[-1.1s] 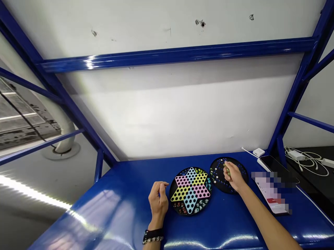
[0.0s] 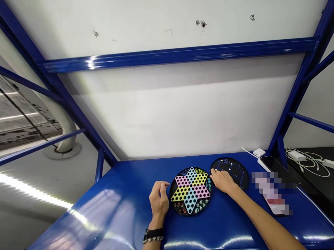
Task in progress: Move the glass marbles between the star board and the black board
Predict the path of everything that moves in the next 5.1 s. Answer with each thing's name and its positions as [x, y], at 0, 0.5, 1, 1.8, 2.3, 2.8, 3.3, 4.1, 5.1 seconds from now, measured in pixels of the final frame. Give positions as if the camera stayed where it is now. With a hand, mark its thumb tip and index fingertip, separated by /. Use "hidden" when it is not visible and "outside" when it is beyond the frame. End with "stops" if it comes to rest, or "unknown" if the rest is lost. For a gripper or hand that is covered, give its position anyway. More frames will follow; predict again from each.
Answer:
right hand: [212, 175]/[212, 173] [213, 168]/[214, 172] [215, 160]/[217, 167] [177, 179]/[179, 180] [173, 186]/[171, 184] [168, 183]/[167, 183] [166, 187]/[168, 184] [226, 175]/[224, 177] [175, 188]/[171, 192]

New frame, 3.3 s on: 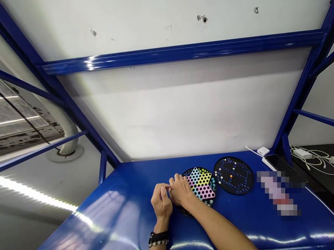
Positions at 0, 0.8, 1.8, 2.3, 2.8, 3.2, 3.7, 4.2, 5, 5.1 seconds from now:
round black board with printed reverse side: [234, 175] [234, 175] [234, 175] [234, 175] [234, 175] [234, 175] [234, 175] [234, 174] [195, 193] [196, 189]
left hand: [163, 187]/[170, 189] [170, 184]/[176, 187] [167, 185]/[173, 187] [168, 184]/[174, 187] [168, 184]/[174, 187] [168, 184]/[174, 187] [168, 184]/[174, 187] [174, 183]/[177, 186] unknown
right hand: [170, 187]/[171, 184] [230, 174]/[228, 176] [179, 188]/[175, 192] [179, 187]/[176, 191] [179, 186]/[177, 189] [178, 190]/[176, 190] [178, 198]/[177, 191] [233, 191]/[232, 190] [212, 165]/[211, 170] [210, 167]/[209, 169]

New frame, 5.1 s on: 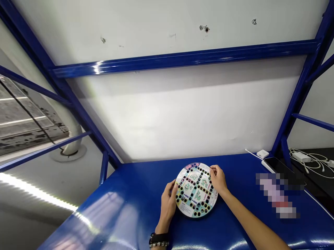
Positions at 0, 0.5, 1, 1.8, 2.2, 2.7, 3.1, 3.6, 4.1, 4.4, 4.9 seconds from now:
round black board with printed reverse side: [196, 190] [196, 193] [195, 194] [194, 193] [195, 193] [197, 193] [205, 191] [207, 186] [208, 190] [219, 168] [232, 166]
colorful star checkers board: [197, 190] [197, 190] [197, 190] [197, 190] [197, 190] [197, 190] [197, 190] [197, 190] [197, 190] [197, 190] [206, 184]
left hand: [175, 185]/[178, 180] [177, 186]/[177, 182] [176, 187]/[177, 182] [180, 190]/[180, 181] [179, 189]/[179, 182] [179, 188]/[179, 187] [189, 188]/[187, 187] [190, 177]/[187, 182] [190, 176]/[191, 179] [185, 174]/[190, 175] [186, 184]/[191, 177]
right hand: [210, 169]/[209, 171] [205, 178]/[203, 173] [199, 191]/[200, 176] [199, 190]/[201, 175] [201, 187]/[204, 175] [210, 180]/[213, 180] [216, 176]/[218, 175] [218, 173]/[220, 173] [219, 170]/[221, 172] [236, 163]/[236, 168] [243, 184]/[241, 179]

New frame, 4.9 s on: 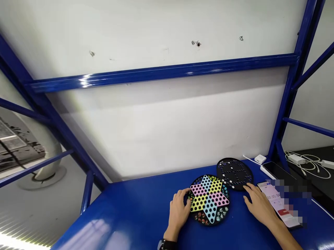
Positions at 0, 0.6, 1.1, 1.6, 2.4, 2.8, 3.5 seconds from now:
colorful star checkers board: [209, 199] [201, 202] stops
left hand: [187, 200]/[192, 190] [180, 199]/[184, 192] stops
right hand: [247, 193]/[243, 187] [220, 198]/[214, 196] [223, 198]/[216, 196] [222, 198]/[215, 193] [223, 196]/[216, 196] [225, 198]/[220, 200] [225, 198]/[218, 195]

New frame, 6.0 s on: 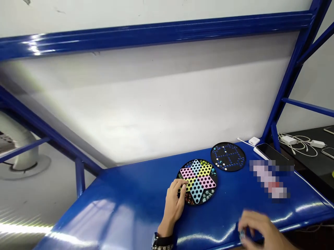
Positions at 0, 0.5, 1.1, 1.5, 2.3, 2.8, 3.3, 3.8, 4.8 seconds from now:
teal glass marble: [242, 233] [212, 171] hidden hidden hidden hidden hidden hidden hidden
right hand: [239, 228]/[238, 233] [215, 172]/[213, 171] [214, 172]/[212, 173] [215, 166]/[214, 166] [215, 165]/[215, 167] [208, 193]/[206, 193] [209, 193]/[206, 196] [209, 194]/[206, 197] [213, 171]/[213, 174]

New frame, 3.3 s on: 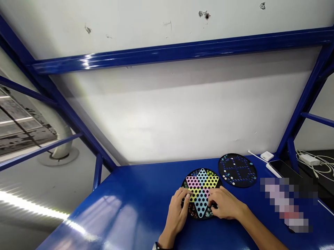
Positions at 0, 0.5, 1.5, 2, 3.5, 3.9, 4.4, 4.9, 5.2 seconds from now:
right hand: [214, 208]/[211, 211] [215, 209]/[211, 212] [220, 184]/[220, 186] [213, 206]/[212, 207] [214, 210]/[210, 210] [210, 212]/[209, 212] [232, 172]/[231, 170] [211, 211]/[213, 211] [222, 184]/[222, 187]

